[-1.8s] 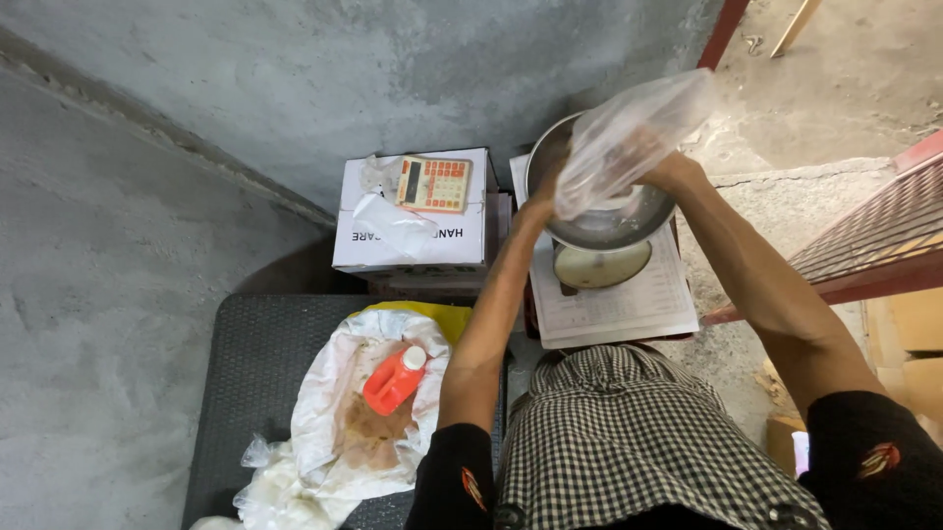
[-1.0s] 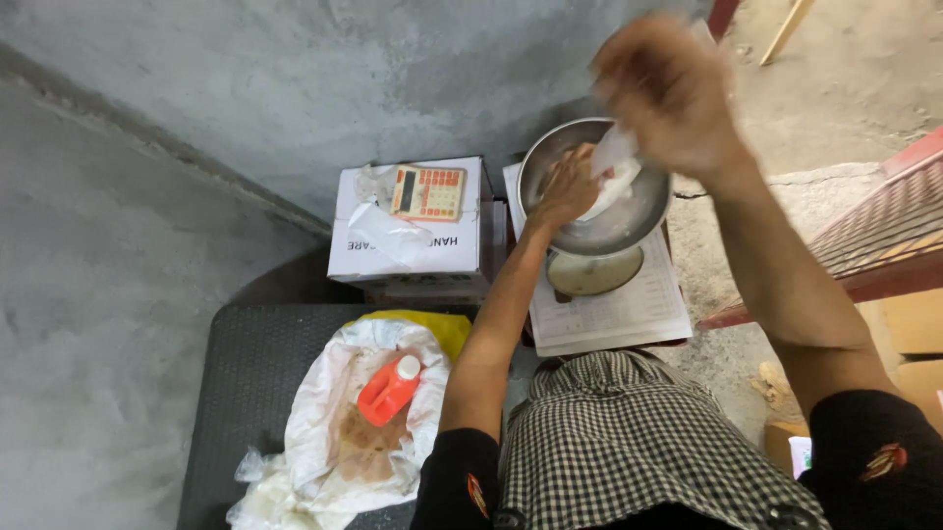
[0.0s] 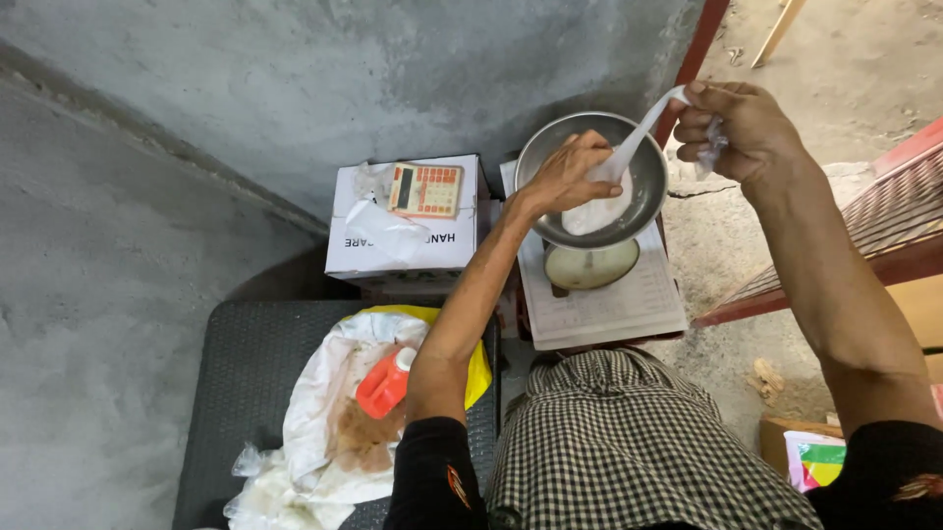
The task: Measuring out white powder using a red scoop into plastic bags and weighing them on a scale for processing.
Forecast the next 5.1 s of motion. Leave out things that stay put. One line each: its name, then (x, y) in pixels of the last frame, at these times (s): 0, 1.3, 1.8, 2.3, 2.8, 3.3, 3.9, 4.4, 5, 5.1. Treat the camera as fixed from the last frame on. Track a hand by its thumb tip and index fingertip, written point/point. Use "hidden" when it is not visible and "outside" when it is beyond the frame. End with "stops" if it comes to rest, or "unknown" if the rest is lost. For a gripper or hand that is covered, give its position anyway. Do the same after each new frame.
knotted clear plastic bag of white powder: (607, 191) (613, 188) (600, 166) (596, 167) (589, 174) (584, 179) (599, 193) (589, 189) (410, 325) (370, 364)
left hand: (617, 197)/(613, 174) (593, 175)/(598, 166) (582, 174)/(586, 169) (580, 177)/(581, 169) (586, 178)/(591, 173) (596, 187)/(595, 178) (595, 188)/(597, 181) (590, 186)/(578, 173) (388, 310)/(410, 270) (351, 347)/(367, 308)
right hand: (690, 87)/(684, 101) (641, 148)/(639, 143) (605, 197)/(605, 183) (591, 187)/(595, 181) (605, 169)/(608, 166) (604, 180)/(604, 175) (609, 182)/(612, 163) (600, 171)/(594, 157) (439, 311)/(406, 284) (409, 345)/(372, 317)

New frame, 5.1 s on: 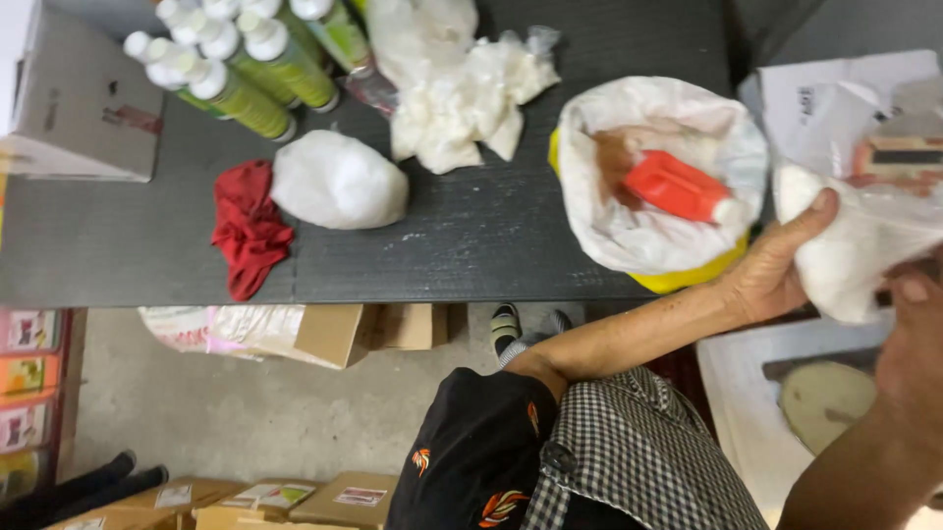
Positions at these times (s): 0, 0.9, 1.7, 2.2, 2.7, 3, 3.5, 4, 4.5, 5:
knotted clear plastic bag of white powder: (847, 243) (421, 110) (427, 79) stops
open clear plastic bag: hidden hidden (326, 184) (359, 158) (400, 136) (431, 147) (495, 168) (499, 176) (529, 189) (553, 199)
left hand: (816, 200)/(860, 205) (404, 132)/(401, 119) (323, 184)/(323, 189) (341, 172)/(344, 160) (317, 158)/(326, 148) (365, 157)/(354, 154) (472, 157)/(477, 152) (464, 158)/(474, 151) (490, 178)/(496, 174) (520, 200)/(526, 194)
right hand: (879, 289)/(925, 234) (450, 107)/(449, 79) (367, 216)/(357, 197) (368, 166)/(367, 157) (472, 116)/(478, 115) (490, 124)/(499, 119) (524, 160)/(529, 136) (511, 207)/(515, 208) (581, 168)/(577, 172) (612, 181)/(607, 180)

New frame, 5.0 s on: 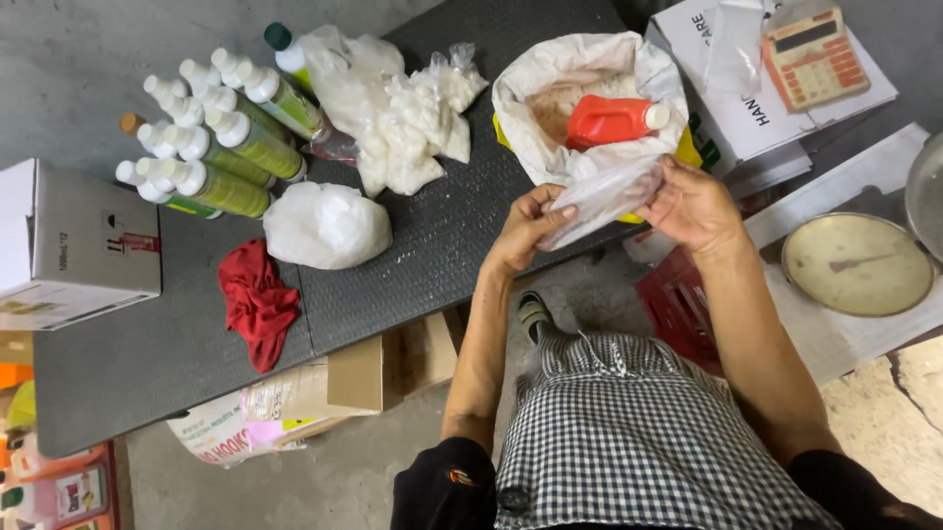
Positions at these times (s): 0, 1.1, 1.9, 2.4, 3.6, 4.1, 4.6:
open clear plastic bag: (604, 197) (615, 192) (837, 230) outside outside outside hidden
red plastic scoop with white cap: (611, 121) (611, 121) (611, 121) (611, 121) (611, 121) (611, 121) (601, 158)
left hand: (567, 206)/(571, 198) (564, 189)/(571, 159) (754, 208)/(798, 186) outside outside (773, 172)/(806, 136) (542, 133)/(519, 92)
right hand: (667, 164)/(661, 164) (667, 196)/(674, 162) (843, 269)/(856, 242) outside outside (831, 219)/(847, 205) (605, 186)/(608, 162)

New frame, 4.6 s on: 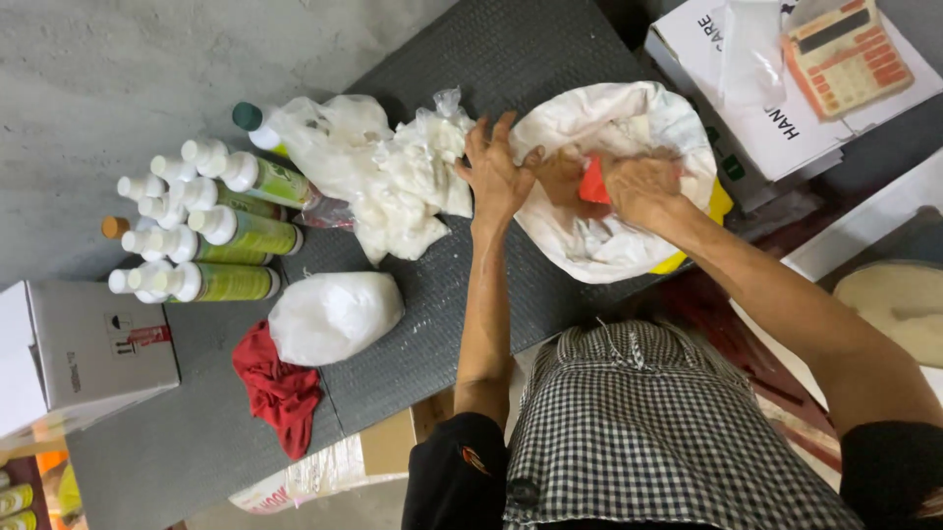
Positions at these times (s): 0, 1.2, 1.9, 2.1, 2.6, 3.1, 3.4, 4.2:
red plastic scoop with white cap: (604, 180) (595, 199) (587, 189) (586, 181) (591, 179) (587, 179) (605, 183) (667, 194)
left hand: (539, 152)/(510, 115) (522, 191)/(541, 187) (516, 189)/(545, 183) (513, 193)/(541, 188) (532, 175)/(539, 166) (526, 167)/(543, 165) (500, 138)/(531, 134) (553, 133)/(555, 101)
right hand: (612, 191)/(611, 166) (607, 205)/(594, 200) (588, 197)/(594, 179) (587, 190)/(598, 173) (590, 191)/(594, 169) (585, 183)/(596, 169) (616, 189)/(620, 165) (685, 220)/(710, 208)

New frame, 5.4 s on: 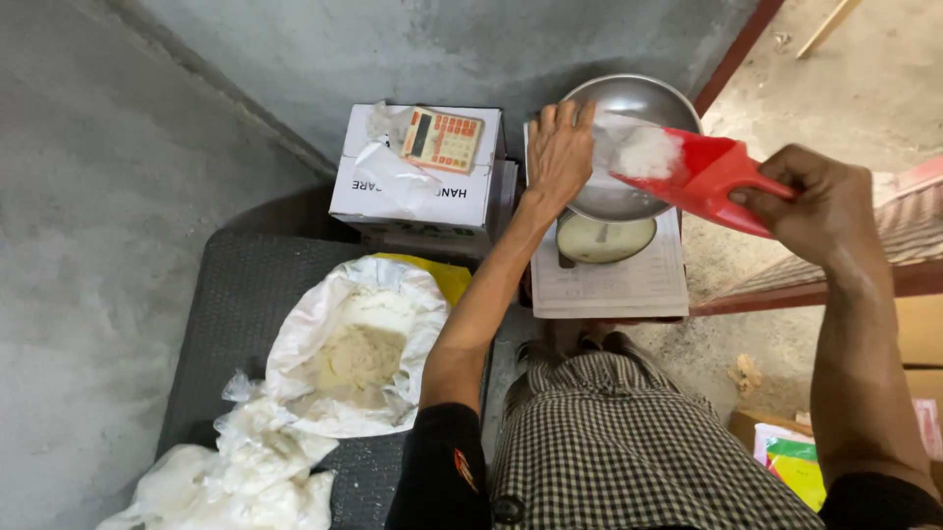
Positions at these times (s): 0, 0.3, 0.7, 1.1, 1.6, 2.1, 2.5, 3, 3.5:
open clear plastic bag: (611, 155) (628, 149) (615, 150) (605, 150) (615, 149) (610, 154) (607, 140) (603, 137) (576, 133)
red plastic scoop with white cap: (700, 177) (674, 164) (657, 141) (636, 132) (630, 131) (647, 123) (657, 130) (663, 144) (675, 124)
left hand: (579, 137)/(586, 102) (606, 122)/(602, 116) (601, 114)/(602, 109) (590, 108)/(587, 115) (591, 92)/(594, 102) (588, 106)/(594, 112) (593, 107)/(578, 81) (561, 117)/(561, 77) (581, 129)/(557, 77)
right hand: (739, 197)/(757, 192) (707, 179)/(723, 168) (673, 148)/(683, 124) (641, 112)/(641, 113) (661, 107)/(658, 103) (677, 121)/(676, 106) (684, 136)/(670, 105) (692, 135)/(685, 130) (705, 121)/(700, 106)

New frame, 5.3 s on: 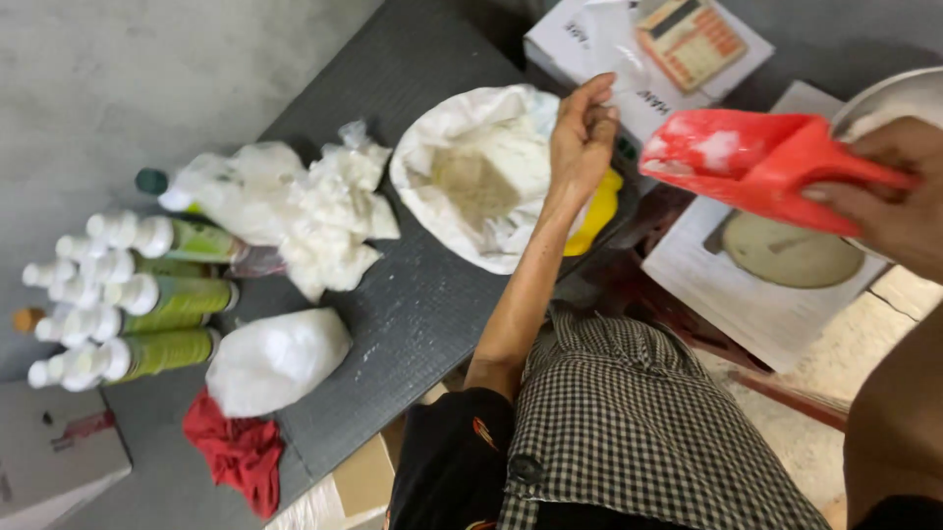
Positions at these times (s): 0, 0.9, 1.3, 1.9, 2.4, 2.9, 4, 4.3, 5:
red plastic scoop with white cap: (766, 165) (511, 156) (510, 159) (528, 160) (516, 179) (501, 183) (554, 175) (563, 169) (781, 174)
left hand: (617, 115)/(614, 78) (425, 184)/(435, 173) (447, 192)/(463, 185) (442, 207)/(461, 196) (446, 213)/(461, 200) (458, 204)/(473, 195) (415, 172)/(427, 153) (414, 178)/(422, 160) (564, 151)/(555, 125)
right hand: (836, 182)/(868, 166) (528, 156)/(522, 155) (524, 163)/(514, 162) (529, 148)/(526, 155) (533, 186)/(525, 174) (507, 190)/(508, 170) (576, 188)/(589, 166) (585, 184)/(602, 167) (815, 221)/(850, 216)

